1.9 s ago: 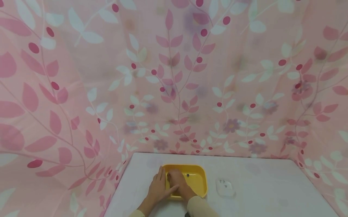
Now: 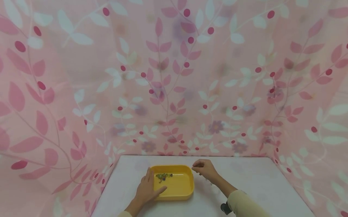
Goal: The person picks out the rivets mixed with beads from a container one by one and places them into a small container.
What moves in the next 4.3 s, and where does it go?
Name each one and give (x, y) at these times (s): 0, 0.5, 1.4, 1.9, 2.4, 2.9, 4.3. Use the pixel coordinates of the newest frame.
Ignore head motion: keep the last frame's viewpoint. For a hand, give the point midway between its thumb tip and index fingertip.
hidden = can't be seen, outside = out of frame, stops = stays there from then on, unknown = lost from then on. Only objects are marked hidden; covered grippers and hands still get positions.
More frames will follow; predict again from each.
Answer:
small metal rivet: (192, 168) (203, 170) (213, 174) (213, 176) (213, 176) (213, 177) (211, 185)
right hand: (191, 168) (202, 170) (212, 173) (213, 176) (213, 177) (213, 177) (212, 165)

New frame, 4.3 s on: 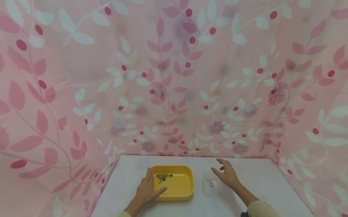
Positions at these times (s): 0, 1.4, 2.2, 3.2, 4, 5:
right hand: (213, 166) (194, 164) (186, 167) (178, 171) (175, 173) (165, 176)

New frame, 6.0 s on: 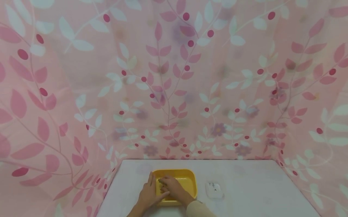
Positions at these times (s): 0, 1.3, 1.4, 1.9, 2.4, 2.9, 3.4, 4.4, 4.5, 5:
small metal rivet: hidden hidden hidden hidden hidden hidden (165, 184) (169, 176) (171, 176) (179, 171)
right hand: (159, 186) (161, 190) (161, 190) (161, 191) (163, 191) (164, 191) (163, 190) (168, 178) (170, 177) (178, 173)

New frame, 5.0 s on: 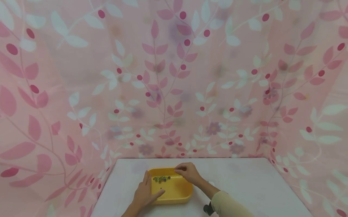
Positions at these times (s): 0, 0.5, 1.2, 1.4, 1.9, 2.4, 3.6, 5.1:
small metal rivet: (175, 169) (184, 171) (200, 172) (204, 172) (209, 174) (210, 175) (208, 180) (209, 180)
right hand: (173, 172) (183, 173) (199, 172) (203, 173) (208, 175) (209, 176) (208, 181) (209, 181)

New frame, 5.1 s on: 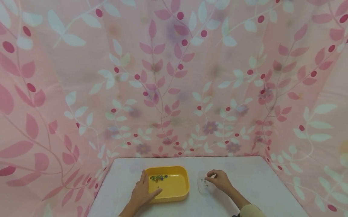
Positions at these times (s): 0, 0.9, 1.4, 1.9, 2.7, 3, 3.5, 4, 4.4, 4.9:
right hand: (206, 179) (203, 172) (195, 171) (188, 172) (178, 174) (175, 176) (172, 177) (171, 178) (169, 178) (168, 178)

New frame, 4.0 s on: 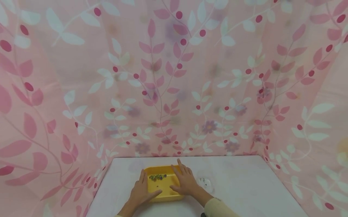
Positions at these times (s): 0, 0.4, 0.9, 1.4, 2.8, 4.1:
right hand: (170, 177) (168, 177) (167, 178) (162, 179) (158, 185) (159, 190)

